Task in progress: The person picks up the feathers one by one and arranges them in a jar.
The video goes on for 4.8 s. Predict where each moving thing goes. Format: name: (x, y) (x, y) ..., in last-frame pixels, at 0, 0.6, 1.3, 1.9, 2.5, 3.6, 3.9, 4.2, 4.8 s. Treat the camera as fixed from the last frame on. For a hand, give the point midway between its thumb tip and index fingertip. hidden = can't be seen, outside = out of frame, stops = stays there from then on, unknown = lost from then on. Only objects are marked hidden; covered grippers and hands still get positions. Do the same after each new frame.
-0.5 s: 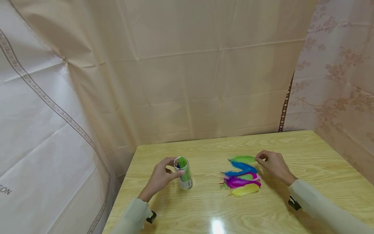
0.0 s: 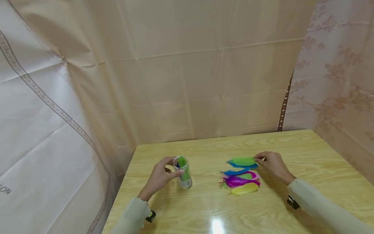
green feather: (242, 161) (243, 159) (242, 157) (239, 155) (234, 154) (225, 151) (223, 151) (221, 151) (215, 150)
right hand: (255, 159) (254, 156) (252, 152) (250, 150) (245, 148) (237, 146) (236, 145) (234, 144) (227, 143)

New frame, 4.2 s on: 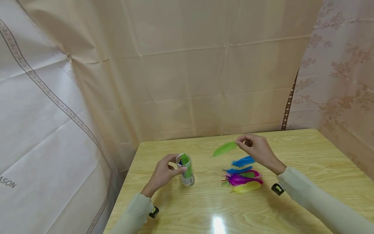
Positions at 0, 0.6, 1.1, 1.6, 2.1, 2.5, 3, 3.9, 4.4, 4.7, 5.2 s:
green feather: (224, 149) (218, 148) (213, 147) (208, 147) (203, 147) (199, 149) (194, 151) (186, 159) stops
right hand: (237, 143) (230, 142) (225, 140) (220, 140) (215, 140) (210, 142) (205, 143) (195, 153) (190, 157) (188, 159) (199, 155)

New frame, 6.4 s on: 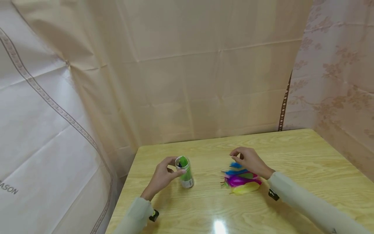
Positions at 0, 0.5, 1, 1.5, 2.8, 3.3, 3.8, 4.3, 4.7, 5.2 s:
blue feather: (236, 165) (236, 165) (236, 165) (243, 162) (242, 162) (242, 159) (243, 158) (241, 156) (239, 155) (237, 156)
right hand: (231, 157) (241, 157) (249, 159) (251, 161) (253, 160) (254, 157) (255, 154) (253, 152) (252, 152) (250, 151)

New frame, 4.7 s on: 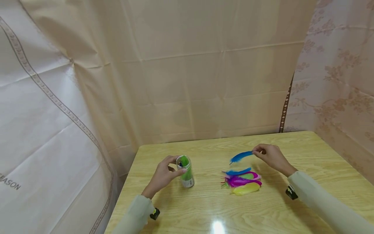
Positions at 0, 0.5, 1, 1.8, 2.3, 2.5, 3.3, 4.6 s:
blue feather: (241, 155) (238, 156) (236, 154) (234, 154) (231, 154) (229, 153) (224, 151) (209, 147)
right hand: (253, 153) (251, 152) (249, 151) (246, 150) (243, 150) (242, 150) (238, 147) (223, 142)

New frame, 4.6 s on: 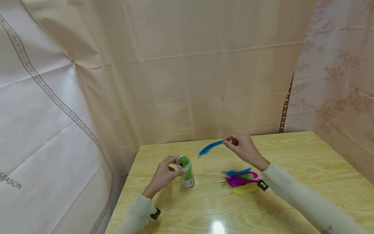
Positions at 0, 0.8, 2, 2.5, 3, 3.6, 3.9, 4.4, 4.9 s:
blue feather: (209, 147) (200, 148) (188, 156) (186, 161) stops
right hand: (223, 142) (214, 143) (201, 149) (195, 154) (190, 161) (191, 160) (189, 162) (195, 158) (218, 158)

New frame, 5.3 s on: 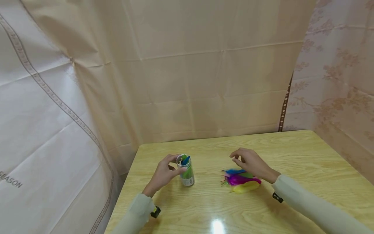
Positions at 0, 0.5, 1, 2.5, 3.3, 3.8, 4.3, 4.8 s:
yellow feather: (245, 187) (245, 187) (245, 187) (246, 187) (244, 180) (242, 174) (240, 170) (234, 167)
right hand: (232, 159) (243, 167) (250, 176) (254, 183) (254, 175) (252, 171) (250, 168) (244, 164)

